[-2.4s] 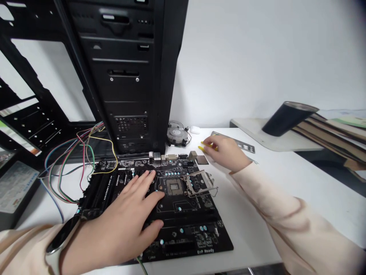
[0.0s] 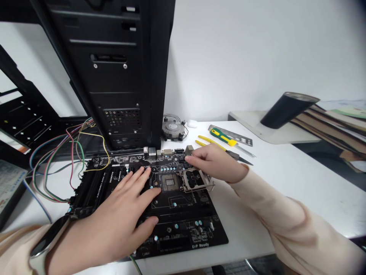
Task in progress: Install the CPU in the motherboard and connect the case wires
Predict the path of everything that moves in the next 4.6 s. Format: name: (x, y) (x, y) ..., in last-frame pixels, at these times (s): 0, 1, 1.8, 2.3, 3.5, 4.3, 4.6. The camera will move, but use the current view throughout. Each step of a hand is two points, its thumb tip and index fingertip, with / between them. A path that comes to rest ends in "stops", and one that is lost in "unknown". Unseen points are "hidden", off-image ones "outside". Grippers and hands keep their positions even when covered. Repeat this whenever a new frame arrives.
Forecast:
metal CPU socket load plate: (194, 179) (194, 179) (194, 179) (194, 179) (194, 179) (191, 178) (184, 177)
left hand: (150, 214)/(158, 191) (150, 213)/(158, 191) (151, 213)/(159, 192) (151, 212)/(159, 191) (150, 211)/(151, 191) (151, 212)/(160, 186) (151, 213)/(161, 187)
right hand: (185, 157)/(206, 166) (182, 158)/(205, 166) (182, 158)/(203, 166) (182, 158)/(203, 166) (182, 159)/(202, 167) (189, 155)/(190, 168) (183, 175)/(173, 166)

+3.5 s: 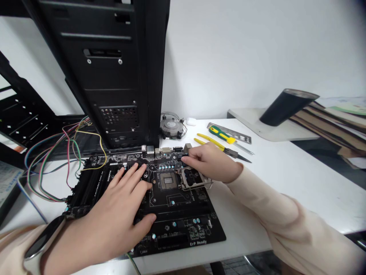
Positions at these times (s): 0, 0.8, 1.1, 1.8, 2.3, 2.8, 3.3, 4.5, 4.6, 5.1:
metal CPU socket load plate: (192, 177) (189, 176) (182, 175) (170, 180) (173, 177) (185, 179) (193, 177) (187, 181) stops
left hand: (149, 209)/(149, 190) (149, 211)/(158, 184) (149, 211)/(159, 186) (148, 211)/(156, 188) (149, 209)/(161, 181) (148, 210)/(158, 184) (148, 210)/(152, 180) (137, 199)/(151, 177) (137, 200)/(152, 181) (135, 207)/(155, 185)
right hand: (180, 157)/(200, 165) (187, 153)/(188, 166) (181, 173)/(171, 164) (198, 171)/(177, 165) (196, 172)/(173, 164) (197, 176)/(171, 169) (206, 168)/(195, 175) (181, 174)/(181, 178) stops

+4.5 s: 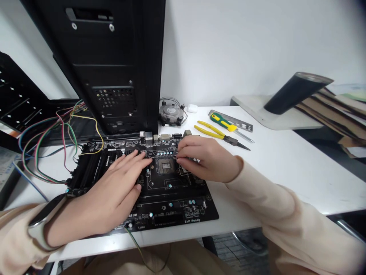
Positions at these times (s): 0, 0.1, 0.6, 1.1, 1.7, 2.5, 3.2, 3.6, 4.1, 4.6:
left hand: (135, 182)/(149, 162) (135, 183)/(150, 166) (134, 189)/(153, 169) (131, 186)/(152, 169) (132, 185)/(153, 166) (144, 188)/(150, 160) (144, 189)/(150, 161) (144, 188)/(152, 160) (144, 187)/(149, 153) (145, 185)/(145, 149)
right hand: (179, 159)/(179, 163) (179, 158)/(179, 162) (178, 159)/(177, 162) (180, 160)/(177, 162) (193, 174)/(178, 154) (200, 185)/(176, 157) (204, 182)/(178, 158) (197, 191)/(175, 157) (198, 192)/(174, 153) (201, 192)/(174, 156)

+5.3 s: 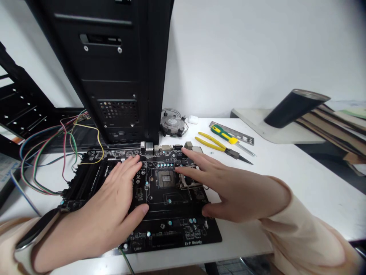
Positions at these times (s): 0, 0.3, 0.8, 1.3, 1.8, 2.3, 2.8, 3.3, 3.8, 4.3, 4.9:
yellow-green wire: (129, 264) (129, 264) (129, 264) (129, 264) (129, 264) (129, 264) (129, 264) (129, 264) (129, 264) (129, 264) outside
left hand: (142, 200)/(145, 165) (144, 199)/(145, 165) (144, 201)/(146, 168) (142, 198)/(146, 167) (114, 225)/(114, 234) (115, 251)/(110, 253) (114, 251)/(109, 253) (116, 250)/(113, 254) (117, 246)/(109, 258) (116, 246)/(109, 255) (108, 239)/(106, 245)
right hand: (203, 209)/(175, 168) (203, 210)/(176, 167) (203, 206)/(179, 156) (193, 156)/(191, 136) (131, 241)/(136, 241) (126, 255)/(136, 256) (122, 246)/(133, 259) (154, 200)/(136, 207) (219, 149)/(217, 150) (215, 146)/(215, 147) (120, 246)/(128, 249)

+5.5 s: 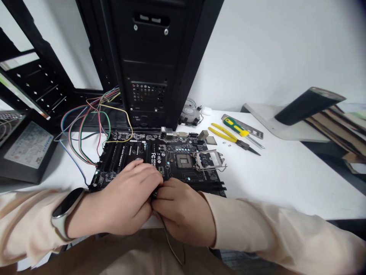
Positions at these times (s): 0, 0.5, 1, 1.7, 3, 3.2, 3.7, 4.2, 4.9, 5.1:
yellow-green wire: (173, 250) (179, 243) (179, 241) (170, 255) (261, 92) (241, 132) (276, 151) (287, 164) stops
left hand: (146, 199)/(162, 191) (147, 198)/(156, 199) (151, 206)/(156, 205) (149, 203)/(157, 210) (147, 198)/(155, 203) (150, 198)/(155, 205) (155, 200)/(157, 204) (151, 187)/(158, 163) (164, 187)/(171, 161) (165, 187)/(173, 163)
right hand: (154, 208)/(159, 219) (154, 197)/(156, 206) (153, 199)/(164, 203) (164, 215)/(162, 221) (305, 111)/(305, 114) (254, 142)/(256, 146) (252, 145)/(251, 141) (230, 150)/(222, 146) (224, 152)/(222, 157) (231, 151)/(222, 145)

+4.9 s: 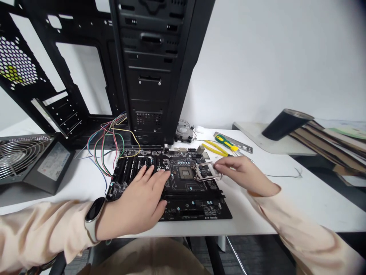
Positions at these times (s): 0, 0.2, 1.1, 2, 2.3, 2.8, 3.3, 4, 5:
left hand: (163, 198)/(169, 174) (164, 197)/(170, 175) (146, 172)/(155, 155) (144, 173)/(147, 152) (145, 174)/(149, 156) (146, 171)/(149, 157) (134, 153)/(145, 155) (152, 194)/(163, 177) (117, 163)/(115, 167)
right hand: (213, 165)/(213, 170) (218, 164)/(212, 159) (168, 155)/(162, 152) (157, 169)/(153, 170) (156, 225)/(158, 197) (156, 224)/(156, 198) (126, 242)/(124, 201) (127, 236)/(121, 208) (133, 217)/(130, 196)

